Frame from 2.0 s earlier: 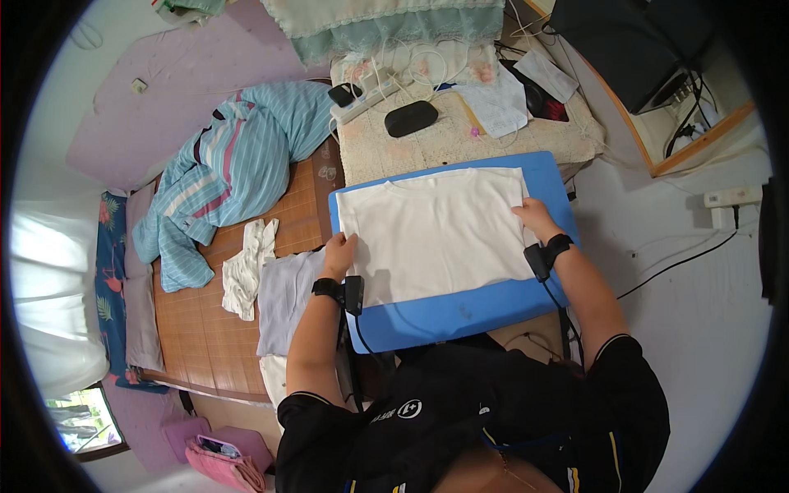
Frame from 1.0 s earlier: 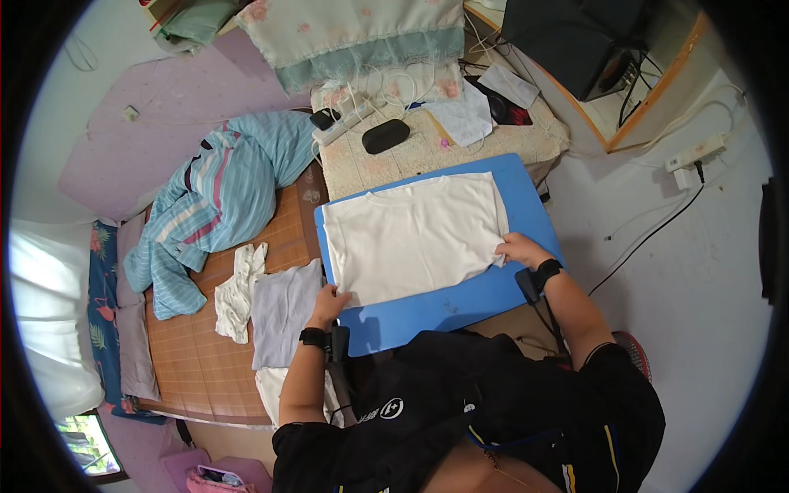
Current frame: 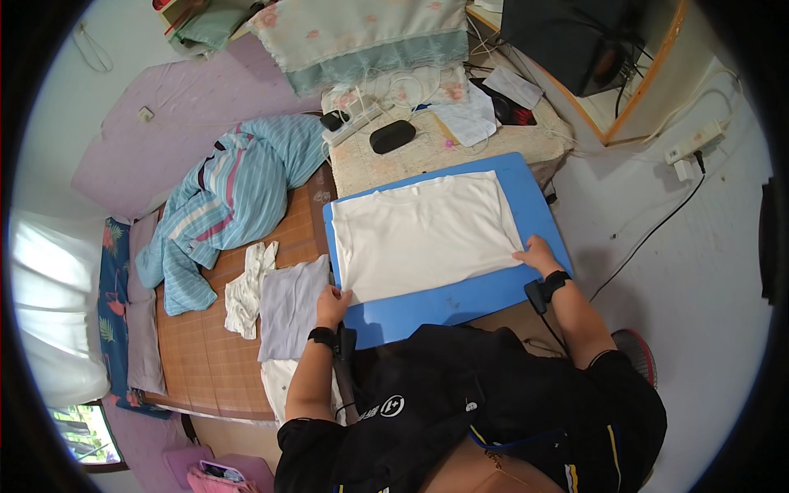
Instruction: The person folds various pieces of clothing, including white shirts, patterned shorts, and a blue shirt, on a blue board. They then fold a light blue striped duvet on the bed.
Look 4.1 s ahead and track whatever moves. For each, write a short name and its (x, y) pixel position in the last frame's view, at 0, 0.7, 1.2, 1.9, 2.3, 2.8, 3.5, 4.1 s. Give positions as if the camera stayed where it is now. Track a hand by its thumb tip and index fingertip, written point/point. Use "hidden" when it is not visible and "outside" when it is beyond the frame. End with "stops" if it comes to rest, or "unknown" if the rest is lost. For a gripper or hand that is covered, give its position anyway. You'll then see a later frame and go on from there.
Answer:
plain white shirt: (427, 235) (394, 241) (374, 245) (373, 246) (354, 239) (418, 201) (404, 259) (412, 258)
left hand: (350, 292)/(338, 295) (353, 291)/(348, 287) (347, 284)/(360, 292) (351, 291)/(355, 302) (294, 231)/(304, 249) (347, 174)/(338, 196) (341, 266)/(341, 272) (379, 283)/(374, 290)
right hand: (517, 255)/(528, 247) (423, 211)/(428, 204) (358, 297)/(360, 286) (436, 283)/(429, 275) (422, 224)/(415, 217) (499, 202)/(493, 192) (448, 249)/(448, 238) (453, 242)/(461, 237)

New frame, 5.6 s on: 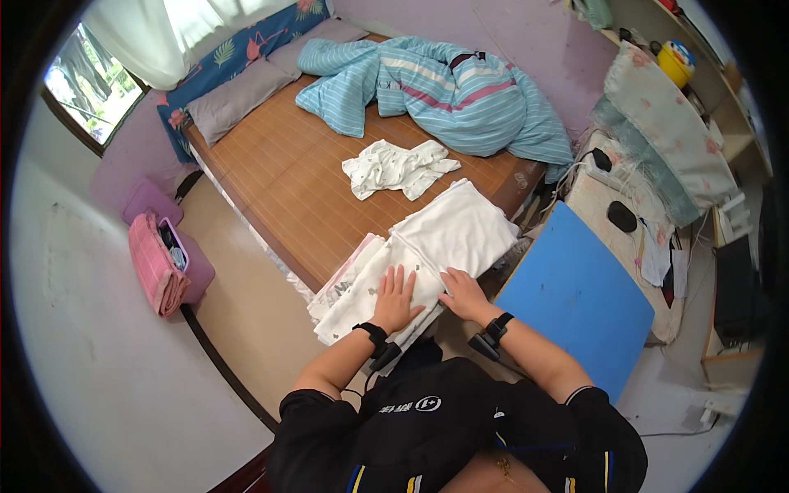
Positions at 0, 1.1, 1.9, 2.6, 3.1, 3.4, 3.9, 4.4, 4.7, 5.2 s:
white patterned pants with elastic waist: (397, 168) (397, 168) (397, 168) (369, 198) (243, 232) (228, 284) (245, 352) (420, 477) (469, 480) (515, 414)
left hand: (422, 306)/(412, 271) (266, 309)/(264, 294) (260, 229)/(260, 225) (267, 228)/(266, 225) (247, 249)/(254, 234) (222, 261)/(230, 259) (239, 332)/(250, 323) (370, 467)/(407, 453) (450, 475)/(470, 465) (560, 399)/(562, 392)
right hand: (443, 296)/(444, 274) (333, 300)/(345, 296) (352, 204)/(354, 207) (329, 229)/(331, 233) (244, 208)/(249, 220) (238, 285)/(254, 281) (241, 348)/(259, 335) outside/(444, 491) outside (531, 447)/(536, 432)

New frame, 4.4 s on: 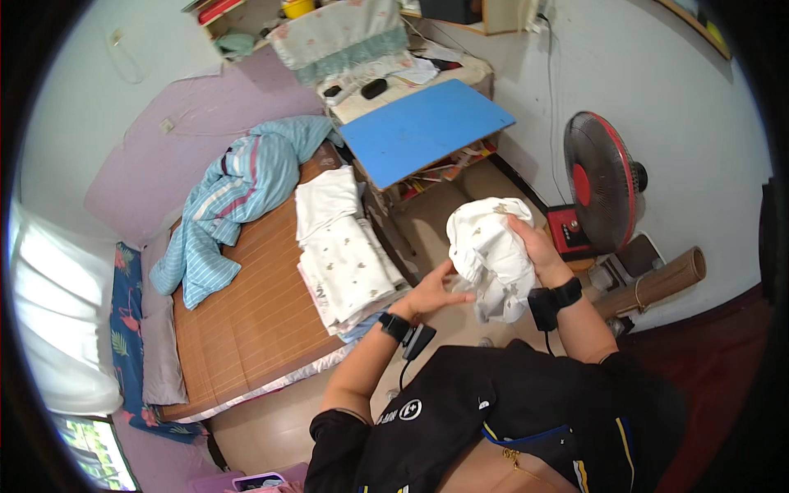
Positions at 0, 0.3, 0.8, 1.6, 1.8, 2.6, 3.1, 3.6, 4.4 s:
white patterned pants with elastic waist: (492, 254) (512, 214) (458, 174) (410, 133) (415, 121) (417, 133) (413, 136) (413, 148) (414, 141)
left hand: (469, 297)/(466, 264) (490, 223)/(489, 210) (439, 134)/(437, 134) (410, 104)/(409, 104) (403, 102)/(403, 107) (389, 112)/(384, 118) (384, 95)/(391, 97) (385, 111)/(391, 113) (387, 105)/(384, 108)
right hand: (508, 218)/(492, 218) (530, 186)/(513, 186) (484, 161)/(479, 162) (414, 100)/(407, 105) (416, 80)/(414, 78) (425, 96)/(422, 97) (413, 102)/(413, 95) (413, 120)/(403, 102) (422, 123)/(423, 117)

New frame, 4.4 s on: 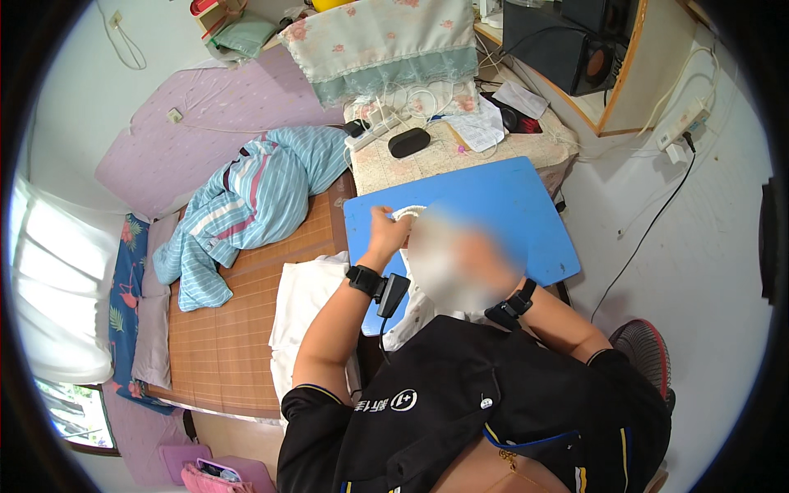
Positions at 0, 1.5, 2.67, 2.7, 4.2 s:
white patterned pants with elastic waist: (429, 277) (432, 214) (434, 206) (433, 200) (431, 127)
left hand: (404, 216)/(402, 214) (398, 139)/(381, 161) (392, 135)/(382, 130) (390, 129)/(379, 124) (382, 145)/(377, 133)
right hand: (449, 255)/(454, 245) (479, 131)/(475, 113) (476, 115)/(469, 101) (479, 110)/(471, 94) (489, 104)/(480, 88)

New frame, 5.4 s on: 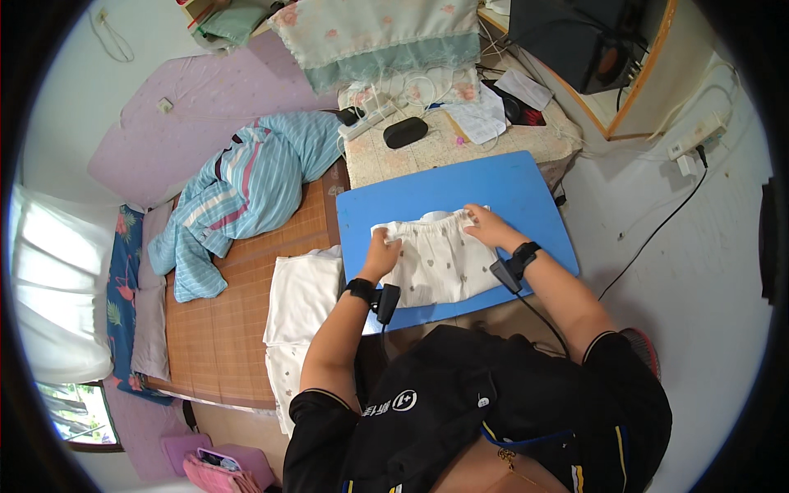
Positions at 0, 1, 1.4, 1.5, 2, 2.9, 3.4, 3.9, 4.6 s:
white patterned pants with elastic waist: (438, 259) (436, 264) (443, 277) (444, 277) (444, 276) (305, 393) (308, 388) (321, 380) (323, 385)
left hand: (401, 241)/(392, 236) (431, 310)/(422, 274) (417, 295)/(389, 275) (405, 289)/(372, 278) (406, 291)/(396, 290) (310, 430)/(289, 435) (319, 397)/(299, 390) (314, 383)/(283, 375) (303, 398)/(292, 395)
right hand: (465, 232)/(464, 216) (470, 281)/(462, 258) (484, 264)/(489, 238) (486, 260)/(499, 233) (469, 261)/(468, 250) (303, 356)/(283, 343) (325, 359)/(317, 354) (368, 361)/(374, 356) (338, 392)/(348, 383)

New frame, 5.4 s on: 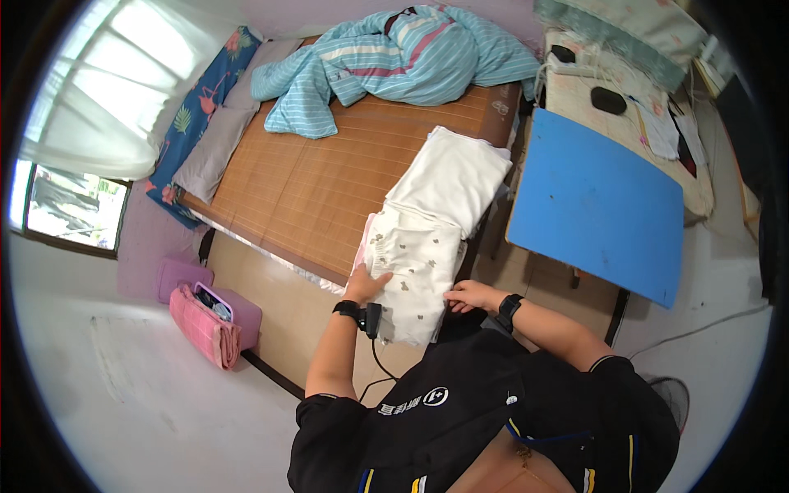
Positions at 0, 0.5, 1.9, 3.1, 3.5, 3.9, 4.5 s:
white patterned pants with elastic waist: (412, 271) (402, 265) (406, 272) (682, 224) (662, 234) (667, 231) (667, 231)
folded white patterned garment: hidden hidden hidden (655, 181) (639, 196) (643, 217) (643, 217)
left hand: (390, 278)/(368, 268) (375, 298)/(353, 286) (376, 291)/(386, 276) (659, 223)/(656, 210) (628, 255)/(619, 252) (590, 216)/(586, 219) (379, 247)/(372, 246)
right hand: (445, 294)/(449, 298) (448, 326)/(447, 328) (424, 300)/(428, 296) (689, 253)/(684, 243) (666, 267)/(662, 270) (656, 243)/(674, 234) (501, 280)/(509, 261)

